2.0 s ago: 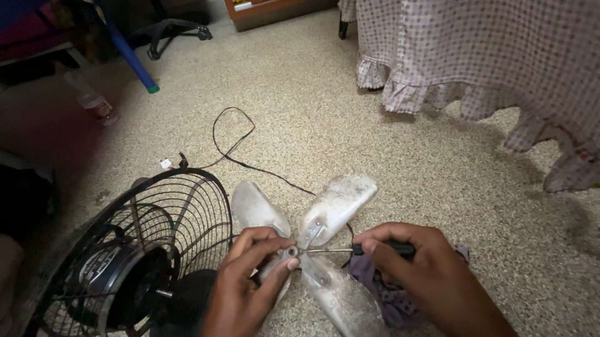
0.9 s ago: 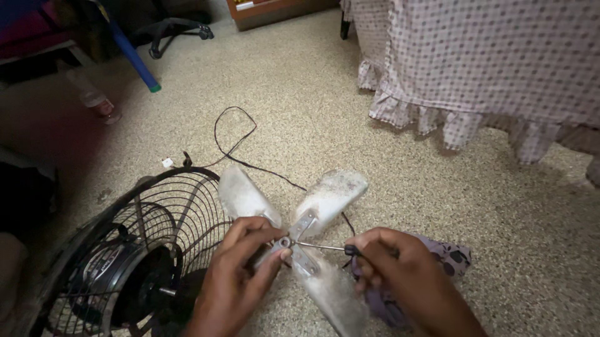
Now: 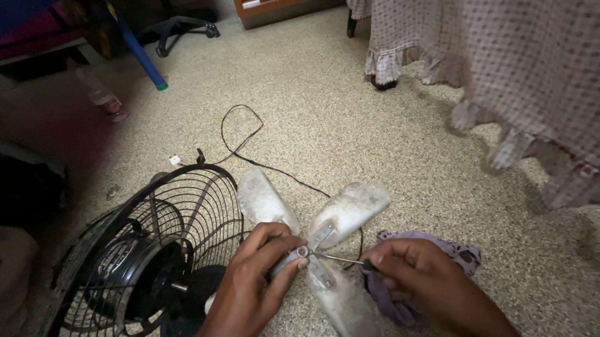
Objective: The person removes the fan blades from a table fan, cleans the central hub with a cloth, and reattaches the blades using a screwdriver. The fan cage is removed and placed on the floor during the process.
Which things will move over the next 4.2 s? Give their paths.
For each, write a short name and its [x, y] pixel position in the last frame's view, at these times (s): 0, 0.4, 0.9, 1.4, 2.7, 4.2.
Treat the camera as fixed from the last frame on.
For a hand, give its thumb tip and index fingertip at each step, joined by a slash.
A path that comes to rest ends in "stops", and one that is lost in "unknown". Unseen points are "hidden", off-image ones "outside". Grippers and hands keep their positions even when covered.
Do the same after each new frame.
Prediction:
gray metal fan blade assembly: [307, 252] [306, 254] [303, 259] [305, 259] [311, 261] [315, 262]
left hand: [303, 266]/[303, 245] [299, 268]/[301, 249] [297, 273]/[300, 251] [299, 273]/[298, 254] [306, 275]/[305, 252] [305, 278]/[308, 257]
right hand: [374, 254]/[369, 266] [372, 259]/[369, 277] [352, 274]/[354, 273] [360, 268]/[363, 282] [369, 270]/[364, 271] [366, 270]/[363, 272]

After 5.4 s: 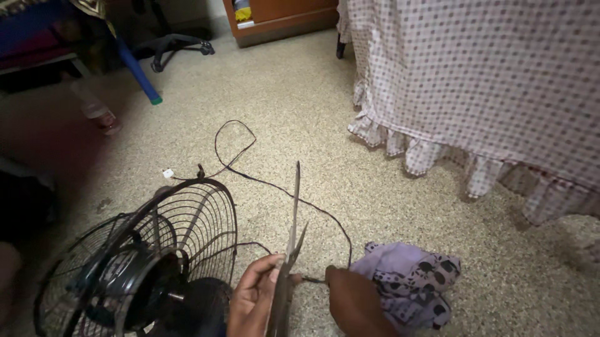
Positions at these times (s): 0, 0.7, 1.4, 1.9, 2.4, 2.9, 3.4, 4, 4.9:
gray metal fan blade assembly: [287, 267] [282, 281] [227, 292] [235, 287] [234, 285] [241, 282] [235, 292] [241, 283] [236, 279]
black-handled screwdriver: [321, 281] [323, 288] [325, 297] stops
black table fan with rear cage: [145, 279] [145, 279] [145, 279] [158, 284] [153, 285] [152, 288] [154, 288] [161, 283] [152, 284]
left hand: [276, 275]/[282, 261] [263, 305]/[262, 286] [19, 262]/[50, 239] [96, 241]/[131, 233] [87, 245]/[130, 233] [82, 246]/[127, 237] [84, 246]/[131, 238] [98, 245]/[135, 245] [108, 260]/[108, 235]
right hand: [337, 284]/[333, 285] [284, 317]/[284, 272] [199, 326]/[216, 279] [197, 317]/[207, 277] [205, 319]/[206, 279] [213, 312]/[217, 277] [201, 319]/[205, 281] [214, 303]/[218, 289] [219, 272]/[224, 284]

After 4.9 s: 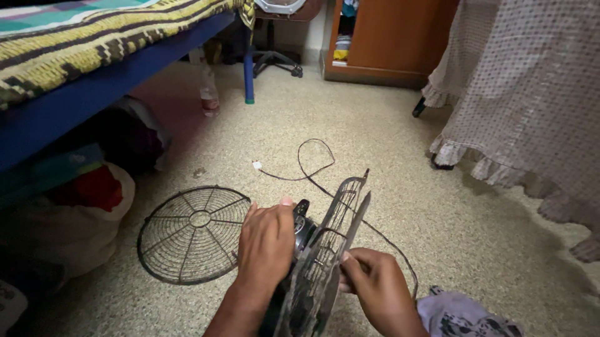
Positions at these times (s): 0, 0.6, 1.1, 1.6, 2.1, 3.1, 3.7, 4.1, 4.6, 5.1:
gray metal fan blade assembly: [337, 271] [327, 273] [322, 274] [323, 271] [320, 275] [321, 272] [320, 274] [327, 270] [328, 267] [327, 265]
left hand: [290, 218]/[287, 200] [283, 212]/[287, 208] [283, 215]/[286, 205] [275, 205]/[282, 208] stops
right hand: [343, 259]/[338, 271] [331, 276]/[326, 293] [328, 293]/[318, 291] [374, 294]/[362, 289] [332, 314]/[331, 269] [362, 285]/[354, 275] [333, 309]/[327, 269] [334, 293]/[342, 254] [381, 312]/[360, 312] [355, 302]/[357, 256]

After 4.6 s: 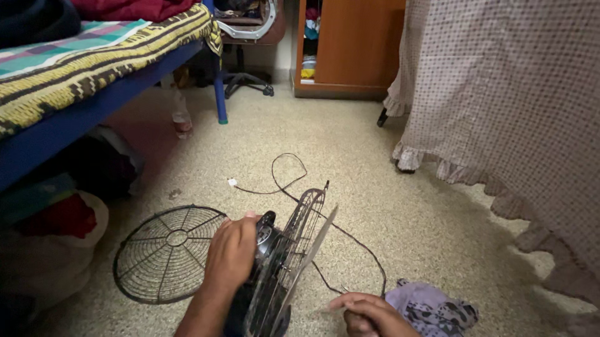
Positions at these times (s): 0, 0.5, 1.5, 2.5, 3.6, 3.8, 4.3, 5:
gray metal fan blade assembly: [303, 270] [301, 268] [303, 274] [298, 282] [309, 290] [323, 298] [360, 286] [357, 272]
left hand: [245, 215]/[255, 222] [247, 215]/[257, 218] [249, 220]/[259, 221] [250, 220]/[259, 220] [245, 220]/[254, 227] [248, 215]/[258, 219] [324, 313]/[327, 297] [356, 287]/[345, 262]
right hand: [351, 305]/[333, 307] [326, 298]/[326, 256] [345, 310]/[328, 302] [299, 307]/[295, 285] [330, 308]/[328, 287] [346, 304]/[345, 284] [398, 294]/[392, 271] [397, 276]/[388, 251]

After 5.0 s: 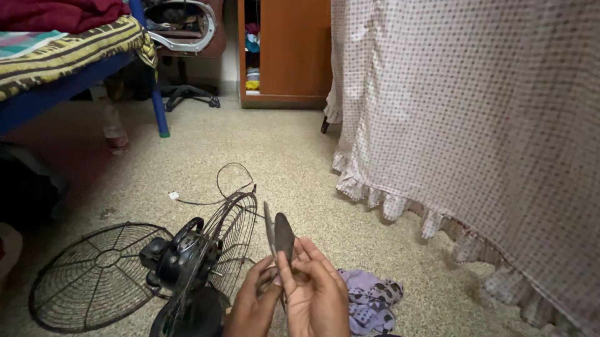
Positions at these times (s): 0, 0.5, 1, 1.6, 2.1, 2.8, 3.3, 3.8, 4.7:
gray metal fan blade assembly: [280, 267] [263, 272] [287, 286] [274, 287] [265, 297] [234, 278] [241, 277] stops
left hand: [279, 281]/[272, 259] [262, 286]/[246, 255] [270, 308]/[266, 268] [261, 303]/[257, 284] [248, 334]/[252, 298] [149, 230]/[152, 221] [159, 239]/[168, 234] stops
right hand: [302, 262]/[300, 242] [314, 262]/[303, 248] [312, 292]/[301, 289] [275, 293]/[268, 282] [281, 300]/[281, 273] [230, 278]/[238, 262] [240, 280]/[248, 272] [239, 280]/[247, 274] [235, 288]/[234, 268]

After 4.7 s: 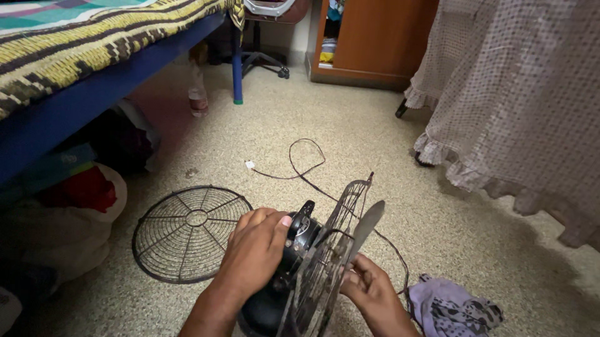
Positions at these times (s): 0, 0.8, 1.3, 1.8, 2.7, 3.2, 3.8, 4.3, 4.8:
gray metal fan blade assembly: [344, 271] [343, 271] [331, 272] [331, 274] [330, 263] [320, 270] [319, 279] [325, 290] [319, 291]
black table fan with rear cage: [302, 249] [304, 248] [302, 247] [302, 247] [297, 243] [295, 236] [282, 239] [310, 265] [303, 262]
left hand: [285, 220]/[286, 215] [285, 220]/[286, 217] [286, 221]/[283, 217] [282, 221]/[281, 214] [280, 217]/[279, 211] [272, 207]/[276, 203] [264, 210]/[270, 193] [265, 209]/[284, 207] [271, 235]/[284, 230]
right hand: [340, 280]/[336, 257] [339, 270]/[319, 276] [341, 270]/[330, 283] [334, 271]/[325, 291] [353, 258]/[346, 260] [308, 281]/[334, 252] [275, 304]/[331, 272] [299, 308]/[344, 277] [349, 229]/[388, 184]

